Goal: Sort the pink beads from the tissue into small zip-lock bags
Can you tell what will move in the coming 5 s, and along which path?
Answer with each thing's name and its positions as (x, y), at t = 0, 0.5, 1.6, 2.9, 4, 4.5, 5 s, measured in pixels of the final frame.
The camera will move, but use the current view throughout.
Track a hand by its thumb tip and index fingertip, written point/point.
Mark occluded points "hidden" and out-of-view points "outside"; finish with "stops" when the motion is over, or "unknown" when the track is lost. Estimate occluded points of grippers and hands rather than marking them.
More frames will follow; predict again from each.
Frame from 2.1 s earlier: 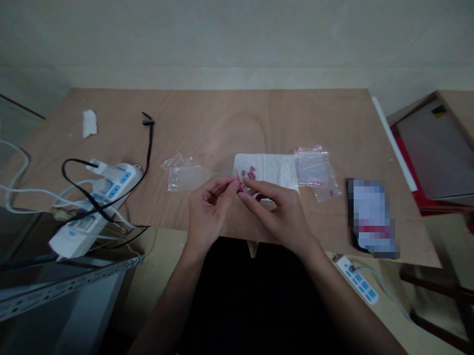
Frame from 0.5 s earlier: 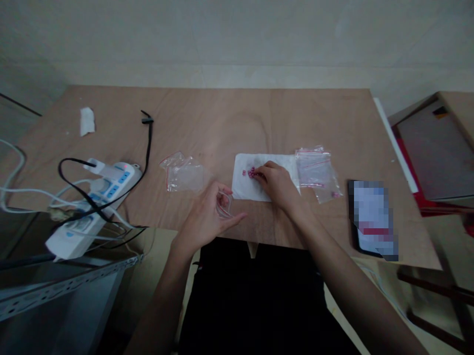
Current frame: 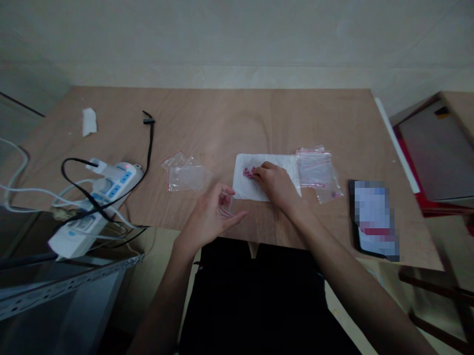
small clear zip-lock bag: (226, 205) (227, 201) (231, 200) (256, 199) (259, 205) (288, 192) (316, 176)
left hand: (246, 212)/(234, 197) (247, 206)/(233, 191) (251, 204)/(236, 190) (249, 187)/(245, 189) (263, 198)/(260, 199) (232, 183)/(232, 191) (176, 179)/(169, 178)
right hand: (254, 174)/(253, 178) (250, 176)/(245, 179) (255, 170)/(251, 170) (264, 191)/(263, 189) (263, 199)/(268, 208) (305, 174)/(300, 174) (326, 157)/(338, 145)

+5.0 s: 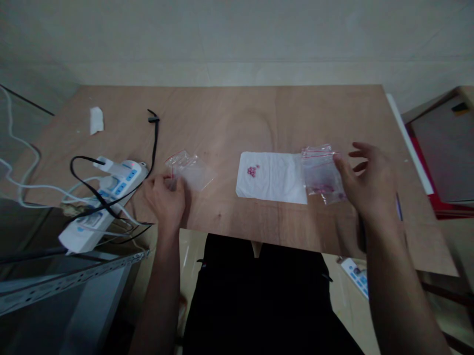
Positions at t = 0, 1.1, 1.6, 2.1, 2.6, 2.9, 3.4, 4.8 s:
small clear zip-lock bag: (190, 177) (242, 199) (243, 210) (229, 204) (226, 203) (243, 201) (234, 199) (253, 194)
left hand: (180, 178)/(173, 177) (253, 208)/(249, 176) (250, 216)/(251, 195) (252, 213)/(232, 196) (247, 208)/(231, 195) (258, 205)/(249, 188) (254, 204)/(237, 190) (244, 184)/(241, 188)
right hand: (333, 157)/(346, 143) (247, 203)/(237, 195) (241, 215)/(239, 213) (255, 168)/(248, 169) (258, 167)/(254, 167) (252, 199)/(240, 205) (256, 181)/(254, 178) (264, 191)/(265, 178)

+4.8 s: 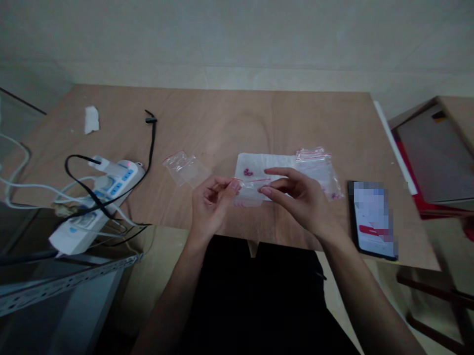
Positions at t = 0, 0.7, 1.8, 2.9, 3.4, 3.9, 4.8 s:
small clear zip-lock bag: (251, 192) (257, 195) (271, 199) hidden (317, 176) hidden hidden
small clear zip-lock bag: (197, 175) (197, 175) (197, 175) (220, 179) (233, 191) (229, 201) (226, 200)
left hand: (242, 182)/(239, 187) (253, 181)/(251, 187) (264, 193)/(267, 198) (213, 174)/(217, 173) (248, 199)/(244, 175) (246, 205)/(237, 194) (243, 203)/(235, 191)
right hand: (261, 189)/(263, 177) (256, 185)/(255, 187) (280, 187)/(275, 190) (263, 160)/(258, 155) (250, 187)/(239, 190) (252, 178)/(250, 175) (251, 170)/(248, 172)

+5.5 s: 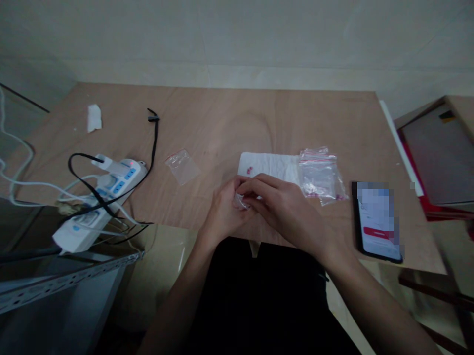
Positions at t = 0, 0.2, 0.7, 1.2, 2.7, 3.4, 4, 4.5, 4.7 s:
small clear zip-lock bag: (241, 200) (243, 195) (254, 196) (256, 196) (319, 175) hidden hidden hidden hidden
small clear zip-lock bag: (182, 168) (182, 168) (182, 168) (182, 168) (182, 165) (239, 193) (243, 205) (229, 201) (223, 201)
left hand: (255, 202)/(254, 188) (262, 201)/(247, 184) (246, 186)/(244, 189) (253, 188)/(249, 189) (182, 168)/(169, 167) (229, 182)/(227, 179) (237, 187)/(233, 189) (245, 201)/(241, 187) (245, 203)/(233, 187)
right hand: (248, 197)/(234, 196) (243, 205)/(242, 201) (264, 194)/(265, 175) (266, 190)/(265, 192) (334, 153)/(341, 144) (247, 183)/(245, 173) (245, 210)/(244, 200) (247, 186)/(244, 183) (252, 170)/(243, 168)

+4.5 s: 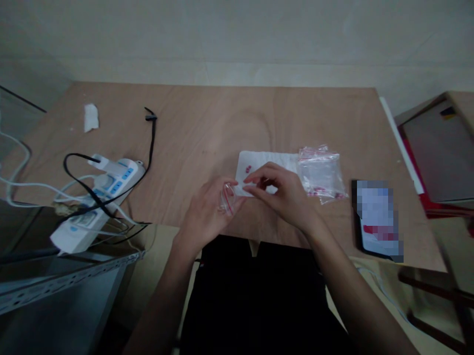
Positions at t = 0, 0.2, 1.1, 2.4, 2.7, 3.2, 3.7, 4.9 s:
small clear zip-lock bag: (227, 200) (221, 201) (233, 196) (258, 198) (258, 197) (260, 201) (262, 202) (333, 161)
stack of zip-lock bags with pink beads: (321, 174) (321, 174) (321, 174) (321, 174) (321, 174) (321, 174) (321, 174) (331, 167)
left hand: (244, 200)/(240, 186) (244, 202)/(232, 187) (254, 199)/(243, 179) (250, 189)/(247, 191) (249, 187)/(244, 194) (257, 190)/(251, 196) (264, 194)/(262, 195) (237, 179)/(241, 190)
right hand: (246, 185)/(243, 182) (251, 169)/(242, 167) (247, 188)/(229, 193) (269, 191)/(275, 165) (269, 189)/(268, 189) (261, 194)/(259, 194) (263, 195)/(260, 197) (322, 152)/(346, 154)

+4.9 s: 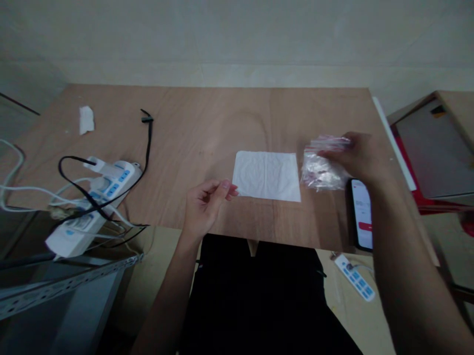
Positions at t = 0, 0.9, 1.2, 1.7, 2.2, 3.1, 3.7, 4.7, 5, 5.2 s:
small clear zip-lock bag: (326, 160) hidden hidden (223, 175) (239, 180) (246, 196) (254, 195) (253, 193) (254, 198) (255, 192)
stack of zip-lock bags with pink beads: (324, 166) (176, 173) (179, 174) stops
left hand: (232, 179)/(236, 190) (171, 174)/(160, 170) (183, 173)/(177, 170) (213, 174)/(203, 173) (241, 176)/(243, 177) (243, 193)/(243, 205) (247, 195)/(243, 210) (242, 176)/(253, 179) (249, 182)/(253, 179) (251, 180)/(251, 184)
right hand: (316, 151)/(339, 153) (216, 155)/(216, 142) (220, 164)/(218, 158) (235, 172)/(234, 176) (244, 192)/(240, 177) (258, 190)/(247, 192) (257, 201)/(255, 194) (256, 192)/(258, 196) (246, 186)/(254, 196) (246, 185)/(255, 182)

